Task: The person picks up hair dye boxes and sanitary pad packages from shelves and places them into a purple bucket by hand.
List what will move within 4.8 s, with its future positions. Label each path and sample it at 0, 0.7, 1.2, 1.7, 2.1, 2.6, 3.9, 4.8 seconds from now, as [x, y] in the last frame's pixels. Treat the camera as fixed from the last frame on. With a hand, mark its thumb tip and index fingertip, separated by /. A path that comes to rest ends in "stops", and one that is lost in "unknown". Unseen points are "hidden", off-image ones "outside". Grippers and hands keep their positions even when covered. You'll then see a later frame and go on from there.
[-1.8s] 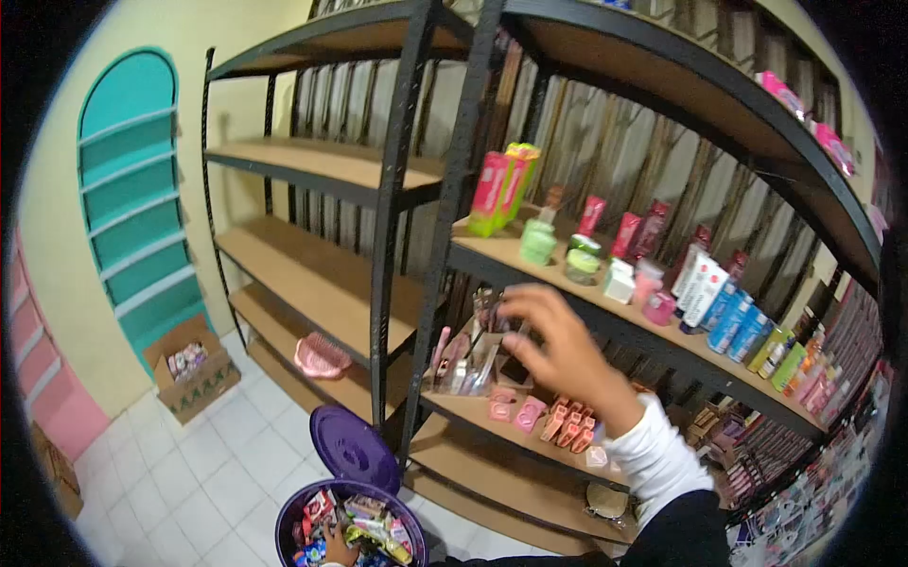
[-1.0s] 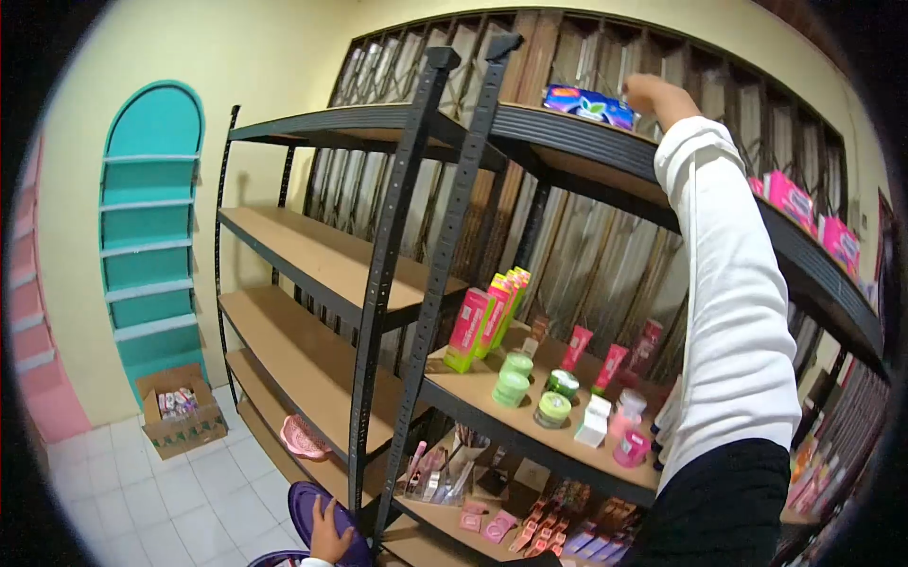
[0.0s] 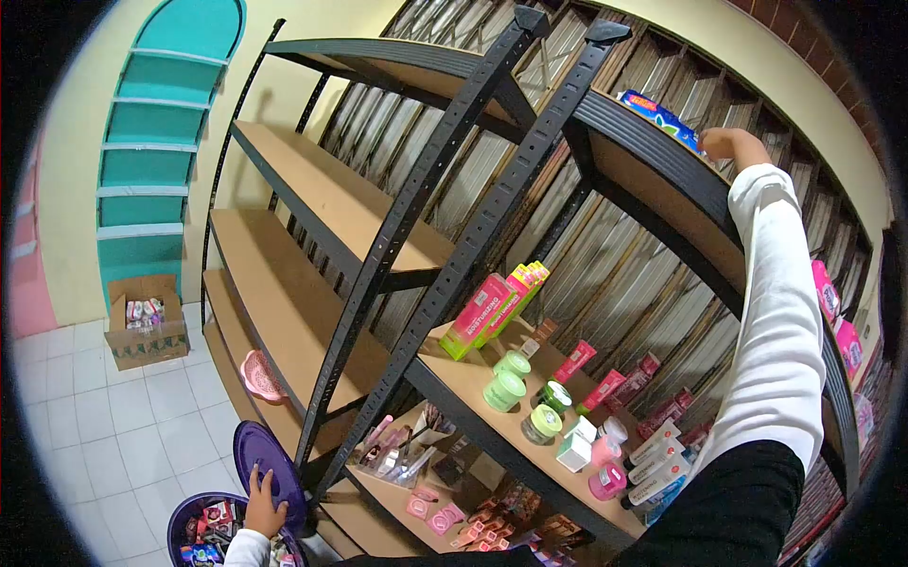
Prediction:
dark blue Relax Night pad pack: [660, 120] [660, 120] [652, 115] [673, 116] [674, 115] hidden outside [251, 559]
left hand: [284, 508]/[268, 473] [269, 507]/[253, 473] [264, 506]/[245, 468] [264, 510]/[242, 473] [253, 512]/[232, 475] unknown
right hand: [707, 150]/[706, 150] [704, 156]/[706, 155] [683, 156]/[687, 157] [689, 82]/[707, 87] [686, 94]/[692, 95] unknown

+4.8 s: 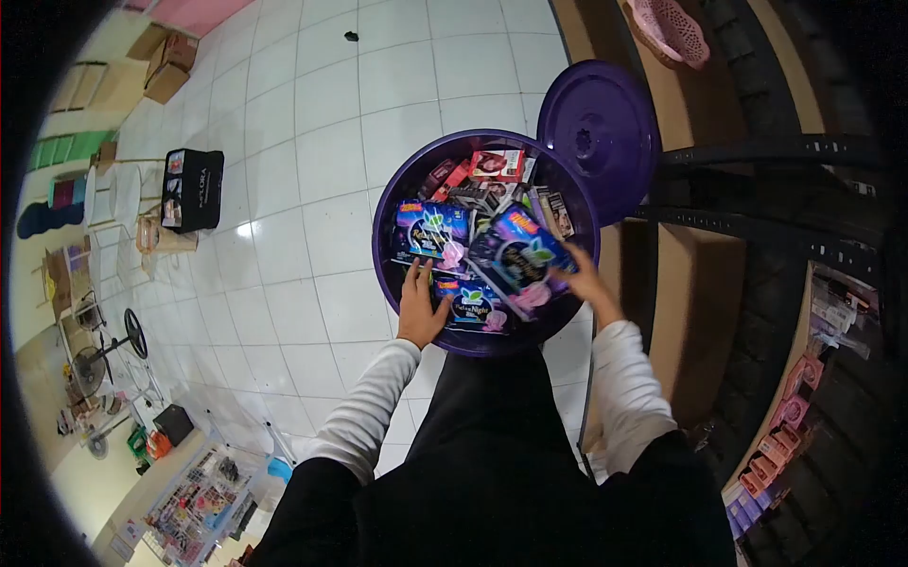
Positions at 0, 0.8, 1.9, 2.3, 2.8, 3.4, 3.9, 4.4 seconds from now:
dark blue Relax Night pad pack: [519, 261] [517, 238] stops
left hand: [448, 296]/[428, 261] [469, 279]/[463, 245] [491, 210]/[485, 183] [508, 287]/[504, 250] [553, 344]/[573, 296] [683, 433]/[720, 394] [691, 531]/[734, 513] unknown
right hand: [546, 271]/[558, 243] [542, 212]/[536, 202] [489, 272]/[490, 233] [573, 297]/[585, 264] unknown

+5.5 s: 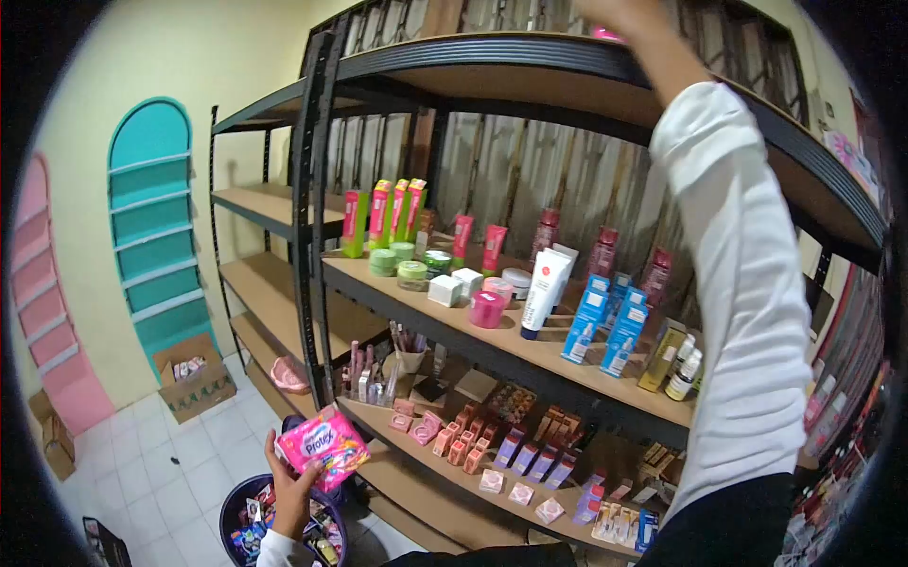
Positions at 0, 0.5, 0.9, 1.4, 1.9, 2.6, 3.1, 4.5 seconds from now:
pink Protex pad pack: [324, 448] [277, 511] [255, 540] [239, 563] [257, 566] [257, 560] [263, 563] [254, 543]
pink Protex pad pack: [607, 34] [416, 255] [309, 414] [267, 487] [317, 535] [317, 534] [313, 532] [301, 504]

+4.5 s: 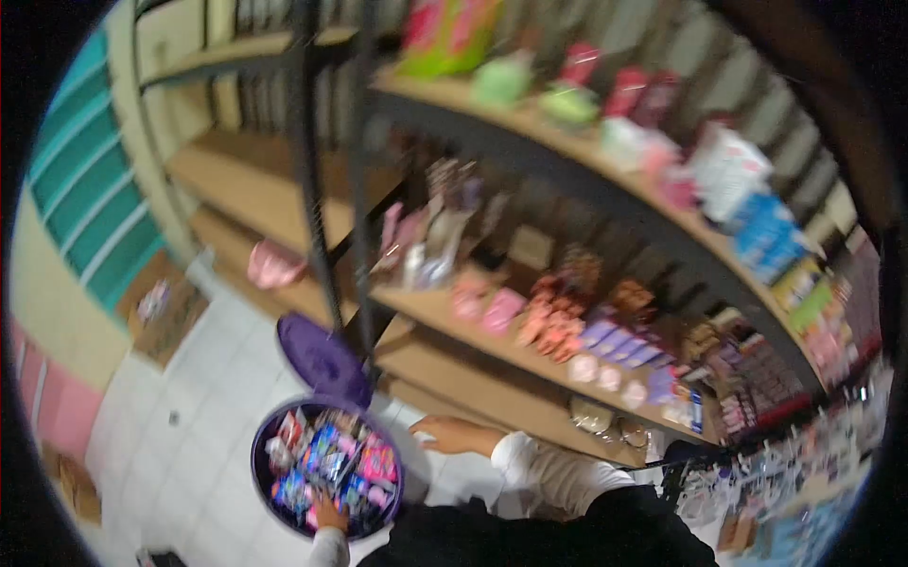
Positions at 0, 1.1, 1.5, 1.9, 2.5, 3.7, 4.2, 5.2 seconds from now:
Charm Extra Dry pad pack: hidden hidden hidden hidden hidden [735, 403] [767, 345] [770, 332]
left hand: [348, 505]/[324, 485] [490, 426]/[460, 399] [481, 442]/[450, 423] [502, 433]/[478, 404] unknown

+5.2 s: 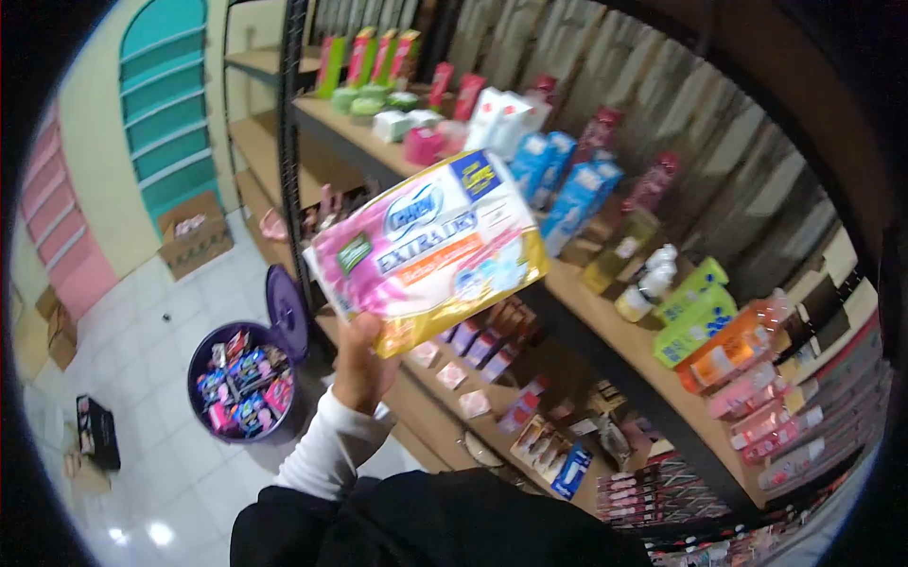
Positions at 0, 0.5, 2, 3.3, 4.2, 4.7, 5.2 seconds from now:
Charm Extra Dry pad pack: [428, 252] [236, 311] [199, 431] [213, 409] [227, 418] stops
Charm Extra Dry pad pack: hidden hidden [266, 347] [259, 367] [242, 394] stops
left hand: [356, 319]/[394, 265] [174, 370]/[216, 322] [167, 424]/[185, 417] [189, 418]/[199, 420] [205, 422]/[211, 426] [212, 425]/[218, 429] [209, 419]/[215, 422]

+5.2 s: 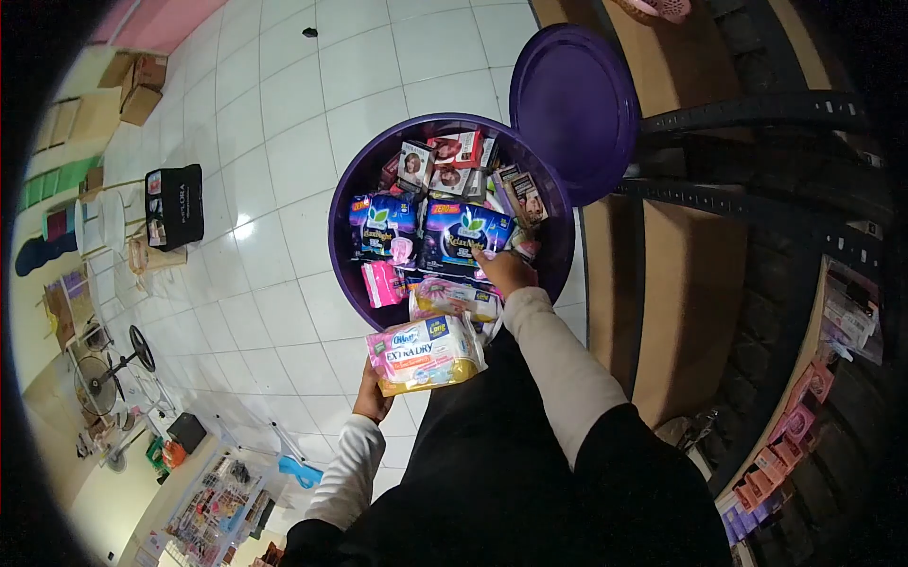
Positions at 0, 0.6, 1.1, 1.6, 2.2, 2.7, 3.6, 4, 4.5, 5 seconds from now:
Charm Extra Dry pad pack: [424, 354] [435, 360] [430, 360] [421, 364] [399, 346] [387, 339] [397, 348] [403, 350] [406, 351] [444, 336]
Charm Extra Dry pad pack: [454, 302] [454, 302] [454, 302] [454, 302] [448, 310] [454, 319] [516, 182] [504, 177] [513, 182] [521, 188]
gold hair dye box: [521, 196] [514, 181] [519, 183] [402, 163] [399, 177] stops
left hand: [377, 364]/[385, 347] [389, 369]/[392, 345] [387, 373]/[390, 349] [379, 375]/[383, 353] [348, 363]/[367, 352] [339, 360]/[363, 343] [348, 367]/[368, 356] [352, 368]/[373, 359] [359, 366]/[376, 356] [410, 340]/[405, 309]
right hand: [476, 252]/[499, 261] [509, 221]/[517, 198] [517, 191]/[518, 184] [406, 169]/[418, 161] [450, 348]/[450, 307] [473, 332]/[474, 321] [515, 198]/[504, 177] [507, 201]/[513, 166] [518, 213]/[525, 184] [483, 326]/[474, 290]

